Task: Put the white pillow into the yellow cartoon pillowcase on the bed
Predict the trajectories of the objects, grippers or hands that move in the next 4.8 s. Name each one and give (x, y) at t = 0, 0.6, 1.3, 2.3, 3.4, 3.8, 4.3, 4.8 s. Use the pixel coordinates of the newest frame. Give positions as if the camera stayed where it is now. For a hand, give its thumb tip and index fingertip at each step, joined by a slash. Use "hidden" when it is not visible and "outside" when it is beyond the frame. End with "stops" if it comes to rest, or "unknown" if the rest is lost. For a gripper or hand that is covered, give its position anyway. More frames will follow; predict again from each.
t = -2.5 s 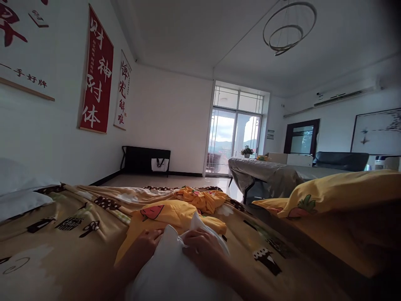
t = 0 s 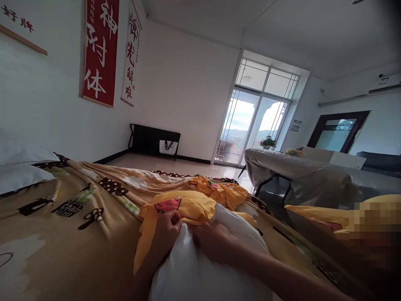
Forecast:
white pillow: (204, 263) (241, 289) (237, 274) (229, 272) (223, 275) (226, 281) (235, 271) (233, 271)
yellow cartoon pillowcase: (175, 211) (183, 225) (195, 210) (189, 212) (186, 215) (190, 216) (195, 207) (196, 208)
left hand: (181, 223)/(181, 226) (211, 257)/(215, 260) (199, 237)/(207, 220) (202, 248)/(201, 242) (191, 237)/(199, 247) (202, 246)/(208, 262) (190, 244)/(199, 237) (185, 236)/(188, 238)

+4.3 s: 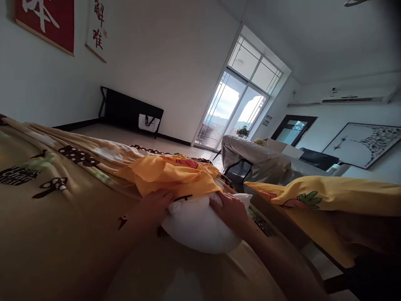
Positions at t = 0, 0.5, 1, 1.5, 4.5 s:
white pillow: (200, 224) (199, 224) (194, 222) (195, 221) (158, 241)
yellow cartoon pillowcase: (172, 177) (173, 179) (173, 177) (171, 178) (137, 195)
left hand: (164, 207)/(174, 201) (160, 201)/(163, 203) (161, 200)/(171, 198) (172, 198)/(173, 194) (82, 181)/(77, 189)
right hand: (211, 199)/(214, 196) (203, 203)/(206, 201) (193, 193)/(199, 197) (189, 195)/(195, 196) (166, 265)/(177, 260)

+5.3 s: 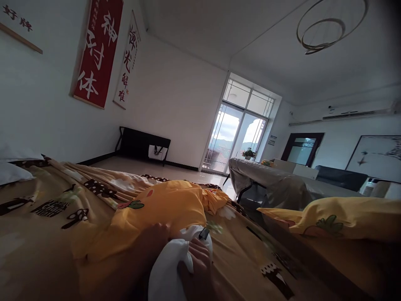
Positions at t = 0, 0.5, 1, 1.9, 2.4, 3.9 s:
white pillow: (172, 261) (185, 265) (178, 257) (186, 294) (194, 266) (175, 250)
yellow cartoon pillowcase: (150, 217) (153, 216) (150, 216) (158, 221) (155, 222) (164, 206)

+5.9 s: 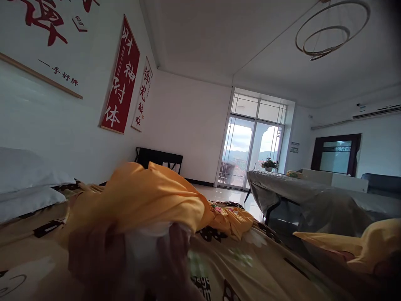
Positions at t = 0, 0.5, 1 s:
yellow cartoon pillowcase: (141, 201) (138, 217) (171, 184)

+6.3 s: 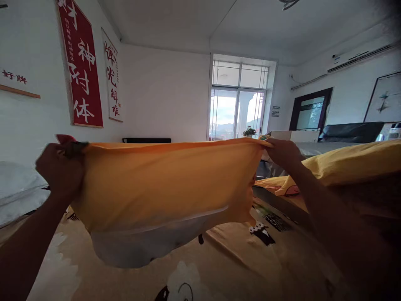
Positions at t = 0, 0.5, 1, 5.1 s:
white pillow: (154, 240) (135, 266) (147, 230) (157, 252)
yellow cartoon pillowcase: (169, 191) (153, 196) (163, 219) (153, 210)
right hand: (263, 147)/(266, 148) (262, 147)/(262, 149) (224, 171)/(225, 161) (210, 205)/(202, 202)

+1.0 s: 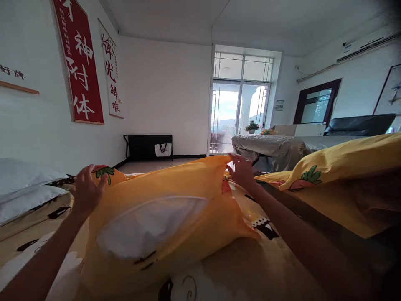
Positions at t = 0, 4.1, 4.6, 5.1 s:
white pillow: (150, 224) (160, 245) hidden hidden
yellow cartoon pillowcase: (166, 213) (156, 204) (163, 227) (160, 234)
left hand: (105, 173)/(94, 164) (120, 213)/(111, 235) (95, 290)/(99, 294) (65, 252)/(78, 223)
right hand: (227, 165)/(228, 155) (214, 199)/(205, 196) (236, 204)/(228, 198) (258, 185)/(253, 187)

